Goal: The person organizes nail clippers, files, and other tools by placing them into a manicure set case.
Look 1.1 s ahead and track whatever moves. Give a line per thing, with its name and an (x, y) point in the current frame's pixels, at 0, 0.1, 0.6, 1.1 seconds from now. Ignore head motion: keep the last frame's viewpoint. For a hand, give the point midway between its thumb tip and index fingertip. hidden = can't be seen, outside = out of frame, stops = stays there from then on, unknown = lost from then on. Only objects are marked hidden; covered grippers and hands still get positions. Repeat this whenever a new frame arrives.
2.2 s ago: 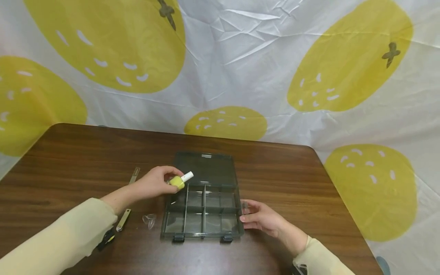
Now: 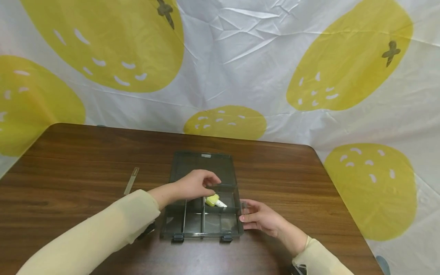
left hand: (219, 186) (215, 181) (176, 165) (153, 168)

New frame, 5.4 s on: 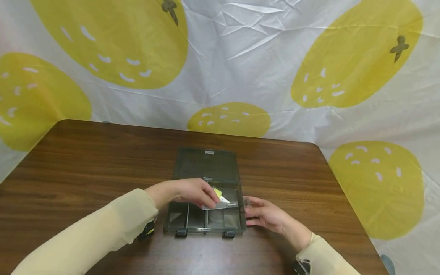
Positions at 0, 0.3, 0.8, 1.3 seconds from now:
flat shiny nail file: (221, 206) (225, 208) (223, 225) (223, 225)
left hand: (219, 202) (222, 204) (224, 200) (201, 182)

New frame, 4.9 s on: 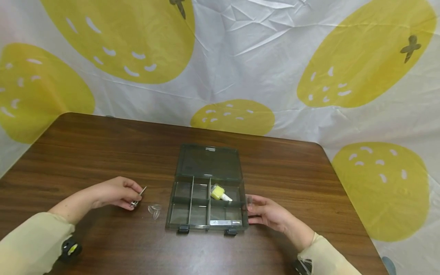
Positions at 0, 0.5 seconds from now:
metal nail clipper: (139, 197) (150, 192)
left hand: (150, 193) (161, 189)

